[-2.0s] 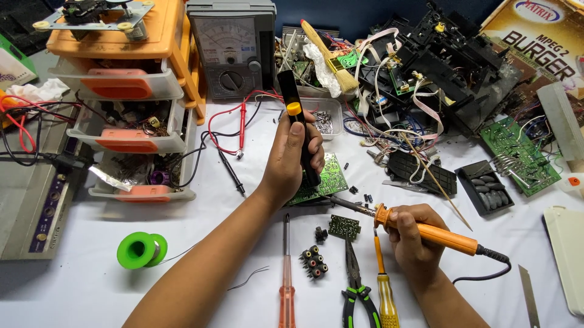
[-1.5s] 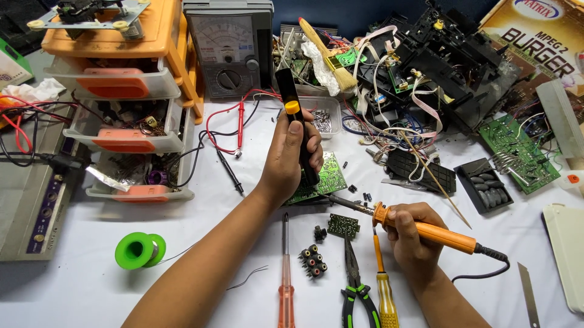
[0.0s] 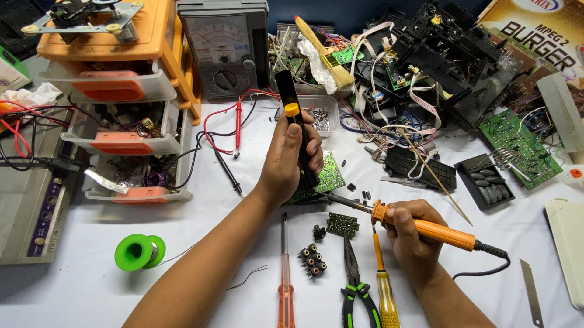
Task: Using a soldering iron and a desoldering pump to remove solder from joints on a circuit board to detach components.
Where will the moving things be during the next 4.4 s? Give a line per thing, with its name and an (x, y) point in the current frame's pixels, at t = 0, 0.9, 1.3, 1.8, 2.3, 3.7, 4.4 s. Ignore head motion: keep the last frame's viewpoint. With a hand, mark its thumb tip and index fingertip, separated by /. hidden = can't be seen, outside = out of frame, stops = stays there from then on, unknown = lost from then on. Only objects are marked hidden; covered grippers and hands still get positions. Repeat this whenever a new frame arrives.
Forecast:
black desoldering pump with yellow plunger: (297, 128) (272, 103) (274, 70) (273, 69) (247, 82) (296, 151) (300, 172)
orange-handled soldering iron: (412, 224) (428, 221) (429, 223) (429, 223) (438, 220) (491, 182) (478, 204)
left hand: (296, 126)/(311, 125) (276, 104)/(278, 93) (235, 35)/(276, 73) (267, 58)/(279, 66) (215, 57)/(242, 67) (303, 160)/(296, 161) (291, 183)/(294, 179)
right hand: (402, 209)/(394, 218) (421, 206)/(412, 215) (421, 210)/(412, 216) (421, 210)/(410, 216) (429, 213)/(419, 211) (473, 175)/(487, 176) (459, 199)/(472, 198)

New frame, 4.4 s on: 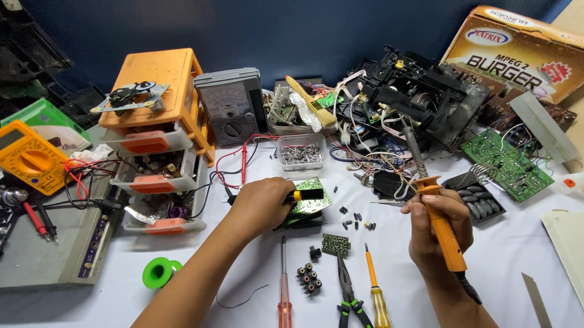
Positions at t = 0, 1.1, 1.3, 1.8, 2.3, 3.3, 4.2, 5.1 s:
black desoldering pump with yellow plunger: (292, 196) (288, 162) (290, 133) (241, 132) (258, 154) (265, 159) stops
orange-handled soldering iron: (434, 208) (424, 208) (421, 209) (414, 210) (395, 226) (385, 233) (386, 228) (385, 223)
left hand: (284, 205)/(288, 202) (286, 171)/(287, 161) (286, 143)/(288, 132) (243, 131)/(249, 122) (263, 157)/(272, 145) (264, 159)/(277, 154) stops
right hand: (419, 205)/(428, 203) (412, 208)/(416, 204) (409, 207)/(413, 204) (406, 207)/(411, 198) (376, 218)/(385, 215) (368, 220)/(372, 231) (371, 213)/(378, 228) (373, 209)/(375, 222)

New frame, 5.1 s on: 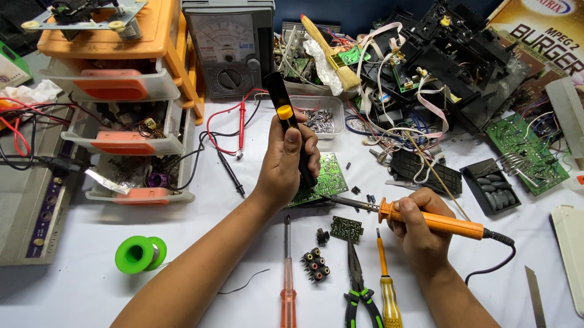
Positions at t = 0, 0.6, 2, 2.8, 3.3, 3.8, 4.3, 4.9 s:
black desoldering pump with yellow plunger: (291, 130) (291, 131) (302, 136) (290, 126) (291, 65) (290, 66) (265, 56) (290, 126)
orange-handled soldering iron: (419, 219) (421, 221) (420, 222) (437, 222) (454, 224) (461, 225) (460, 224) (446, 224)
left hand: (293, 131)/(308, 124) (293, 132)/(308, 125) (306, 141)/(319, 133) (296, 132)/(308, 117) (234, 42)/(296, 68) (284, 52)/(293, 63) (275, 63)/(269, 25) (290, 134)/(307, 123)
right hand: (407, 201)/(405, 215) (407, 202)/(406, 218) (405, 204)/(407, 221) (426, 203)/(418, 213) (443, 201)/(439, 216) (450, 203)/(441, 216) (452, 202)/(441, 215) (437, 204)/(426, 209)

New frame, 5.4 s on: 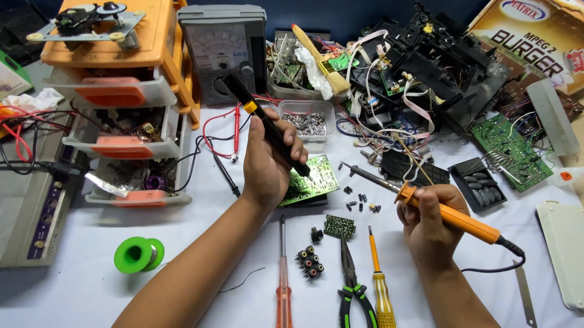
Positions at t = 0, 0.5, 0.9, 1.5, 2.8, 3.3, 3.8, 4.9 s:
black desoldering pump with yellow plunger: (266, 125) (266, 119) (262, 115) (206, 208) (282, 145) (272, 126) (284, 129) (287, 128)
orange-handled soldering iron: (436, 210) (434, 201) (433, 204) (446, 215) (432, 220) (416, 233) (410, 236) (402, 240)
left hand: (255, 119)/(276, 121) (259, 120)/(277, 107) (255, 118)/(274, 102) (231, 229)/(229, 200) (284, 161)/(300, 138) (266, 132)/(287, 121) (281, 133)/(300, 125) (285, 131)/(302, 125)
right hand: (426, 191)/(422, 198) (419, 192)/(417, 187) (420, 193)/(415, 191) (439, 199)/(427, 205) (425, 202)/(410, 214) (409, 218)/(395, 224) (400, 222)/(387, 225) (391, 225)/(381, 231)

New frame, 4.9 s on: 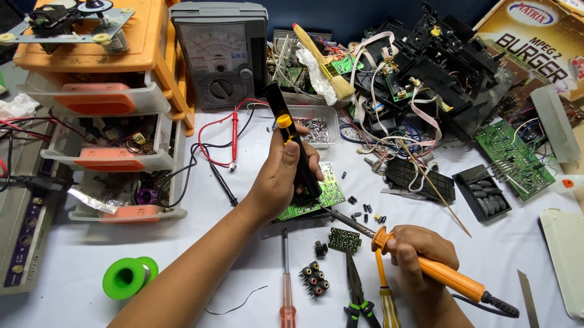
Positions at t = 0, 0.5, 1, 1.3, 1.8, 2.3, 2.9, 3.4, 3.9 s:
black desoldering pump with yellow plunger: (293, 140) (294, 141) (293, 140) (294, 140) (294, 140) (298, 142) (305, 145) (294, 136) (276, 106)
orange-handled soldering iron: (416, 260) (415, 261) (417, 262) (415, 261) (416, 262) (415, 262) (415, 262) (429, 262) (442, 260)
left hand: (292, 144)/(308, 136) (292, 144)/(308, 136) (292, 144)/(309, 136) (293, 143)/(309, 136) (293, 144)/(310, 135) (297, 148)/(314, 139) (304, 154)/(323, 144) (296, 145)/(312, 131) (261, 104)/(286, 111)
right hand: (404, 244)/(393, 248) (404, 244)/(392, 250) (406, 245)/(393, 250) (405, 245)/(392, 251) (403, 244)/(392, 250) (404, 244)/(393, 250) (403, 245)/(392, 249) (418, 248)/(404, 247) (431, 242)/(418, 243)

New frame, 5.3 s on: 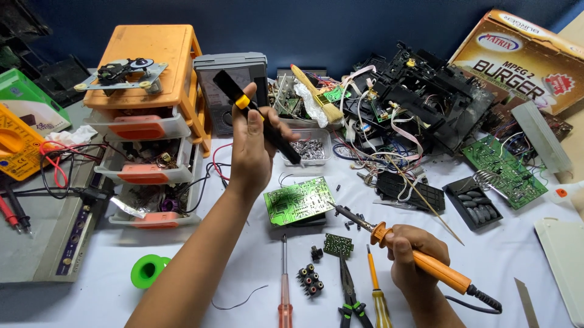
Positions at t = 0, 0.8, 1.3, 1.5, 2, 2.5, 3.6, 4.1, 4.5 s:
black desoldering pump with yellow plunger: (258, 118) (260, 147) (278, 168) (275, 167) (268, 164) (230, 147) (239, 140) (280, 155) (283, 155)
orange-handled soldering iron: (412, 254) (405, 242) (380, 213) (373, 211) (368, 205) (370, 169) (428, 194) (404, 251) (404, 257)
left hand: (254, 114)/(255, 88) (246, 137)/(259, 135) (258, 157)/(273, 155) (254, 157)/(270, 155) (248, 154)/(263, 150) (206, 139)/(221, 132) (233, 135)/(243, 129) (287, 153)/(292, 149) (289, 153)/(295, 150)
right hand: (401, 237)/(392, 240) (393, 241)/(393, 229) (347, 220)/(369, 216) (341, 215)/(362, 213) (338, 209)/(357, 208) (339, 166)/(352, 166) (413, 194)/(418, 176) (378, 241)/(388, 240) (382, 245)/(388, 247)

